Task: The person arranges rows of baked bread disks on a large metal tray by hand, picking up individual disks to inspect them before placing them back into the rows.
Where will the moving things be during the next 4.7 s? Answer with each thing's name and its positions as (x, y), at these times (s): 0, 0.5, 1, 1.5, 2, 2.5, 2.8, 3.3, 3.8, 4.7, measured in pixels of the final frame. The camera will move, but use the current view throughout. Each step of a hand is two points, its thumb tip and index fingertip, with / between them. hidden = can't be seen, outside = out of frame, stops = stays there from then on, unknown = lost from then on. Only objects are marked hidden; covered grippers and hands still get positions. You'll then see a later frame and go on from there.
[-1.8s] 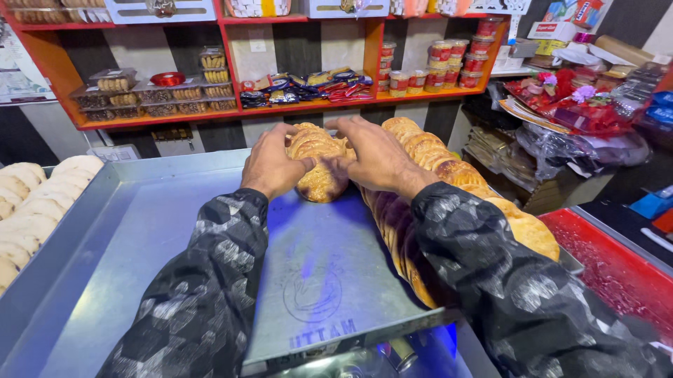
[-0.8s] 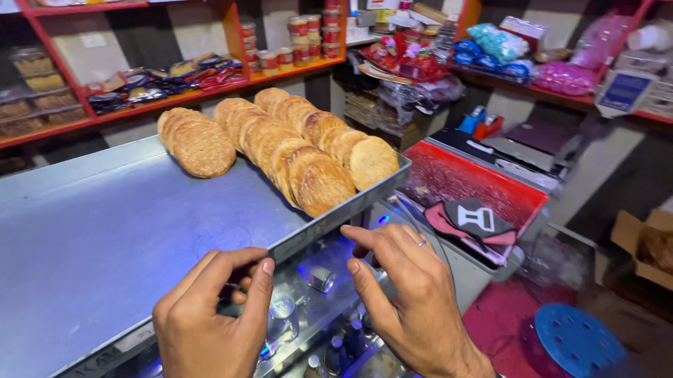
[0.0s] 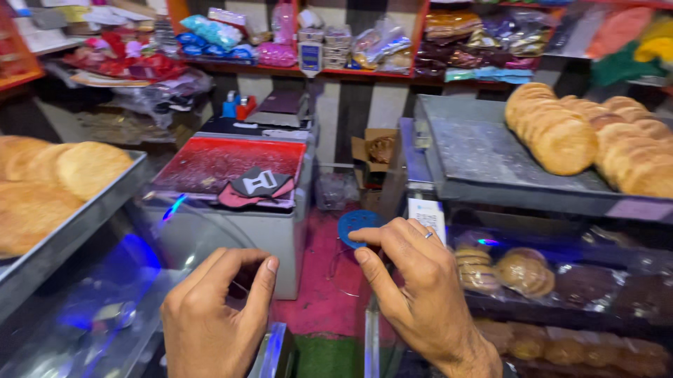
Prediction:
golden ridged sesame bread disk: (566, 147) (566, 147) (566, 147) (566, 147) (545, 149) (533, 148) (533, 148) (542, 145) (568, 126) (568, 121)
left hand: (269, 261)/(269, 267) (485, 202)/(454, 237) (597, 140)/(564, 159) (545, 127)/(530, 126) (531, 152)/(509, 112) (512, 153)/(497, 120) (512, 150)/(497, 122) (530, 146)/(514, 128) (558, 122)/(542, 109) (557, 122)/(536, 103)
right hand: (359, 251)/(352, 241) (583, 214)/(593, 241) (629, 147)/(634, 162) (594, 129)/(592, 126) (564, 149)/(579, 110) (555, 148)/(559, 120) (557, 147)/(559, 128) (560, 145)/(562, 131) (577, 133)/(579, 112) (572, 124)/(572, 106)

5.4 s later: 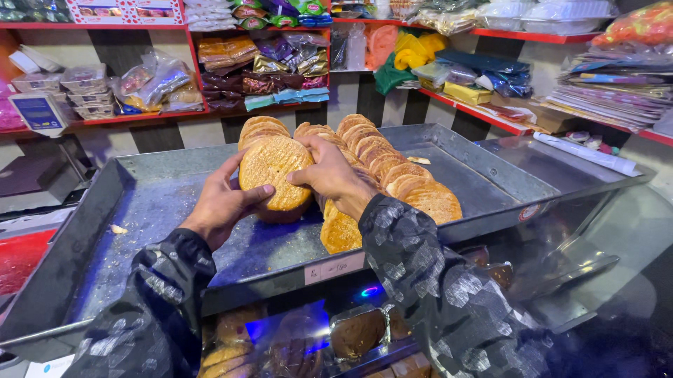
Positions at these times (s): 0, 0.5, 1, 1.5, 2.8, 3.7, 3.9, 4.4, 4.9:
golden ridged sesame bread disk: (276, 173) (285, 171) (306, 191) (317, 234) outside hidden hidden hidden hidden
left hand: (279, 187)/(256, 148) (281, 187)/(249, 140) (297, 212)/(259, 160) (310, 254)/(264, 205) unknown
right hand: (285, 179)/(289, 143) (294, 177)/(302, 124) (323, 208)/(331, 149) (340, 250)/(340, 189) outside unknown

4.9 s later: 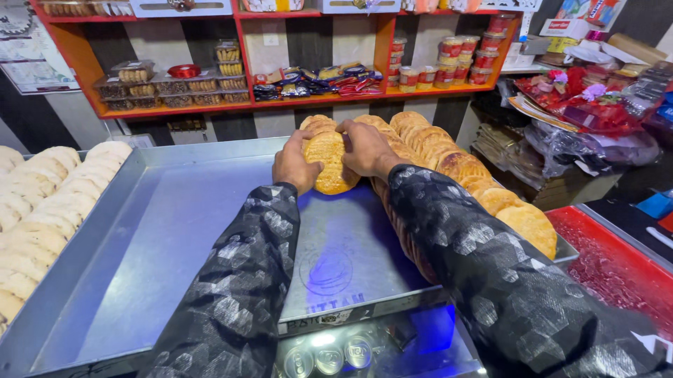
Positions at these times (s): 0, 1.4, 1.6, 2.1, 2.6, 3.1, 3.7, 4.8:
left hand: (321, 165)/(313, 136) (314, 135)/(312, 149) (308, 121)/(307, 141) (307, 109)/(305, 131) (314, 117)/(306, 134) (345, 152)/(320, 136) (329, 173)/(291, 152) (309, 195)/(314, 164)
right hand: (343, 155)/(337, 131) (336, 202)/(334, 195) (336, 202)/(335, 194) (336, 205)/(334, 196) (336, 198)/(333, 179) (339, 170)/(342, 138) (340, 196)/(344, 195) (343, 196)/(344, 190)

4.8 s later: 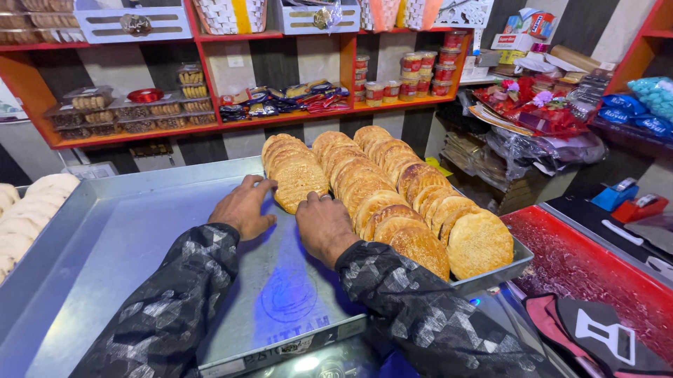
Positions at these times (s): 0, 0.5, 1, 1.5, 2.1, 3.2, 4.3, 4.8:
left hand: (274, 219)/(277, 186) (284, 196)/(286, 183) (310, 251)/(310, 234) outside unknown
right hand: (308, 217)/(310, 211) (301, 212)/(304, 213) (355, 248)/(344, 241) outside unknown

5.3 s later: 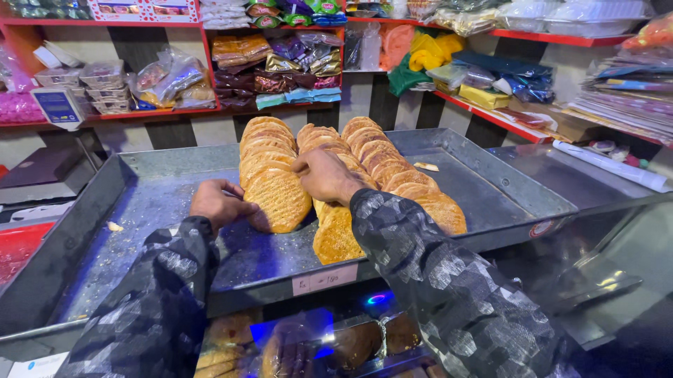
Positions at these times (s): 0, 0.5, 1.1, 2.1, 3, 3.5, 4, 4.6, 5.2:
golden sesame-topped bread disk: (278, 201) (275, 201) (267, 180) (277, 185) (286, 202) (299, 300) outside hidden hidden
left hand: (253, 207)/(243, 196) (256, 209)/(243, 197) (260, 171)/(253, 171) (275, 185)/(254, 148) (277, 195)/(250, 158) (301, 319)/(251, 245) outside unknown
right hand: (302, 178)/(290, 171) (264, 169)/(265, 181) (276, 166)/(276, 157) (290, 190)/(289, 143) (304, 209)/(306, 153) (339, 313)/(328, 238) outside/(196, 337) unknown

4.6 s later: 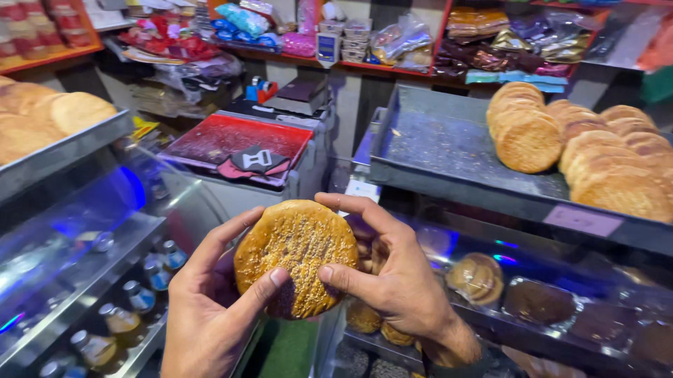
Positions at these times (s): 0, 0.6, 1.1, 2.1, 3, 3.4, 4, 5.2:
golden sesame-topped bread disk: (297, 258) (33, 258) outside outside outside outside outside outside
left hand: (286, 273)/(261, 211) (28, 274)/outside outside outside outside outside outside outside
right hand: (314, 273)/(317, 202) (44, 266)/(29, 192) outside outside outside outside outside outside

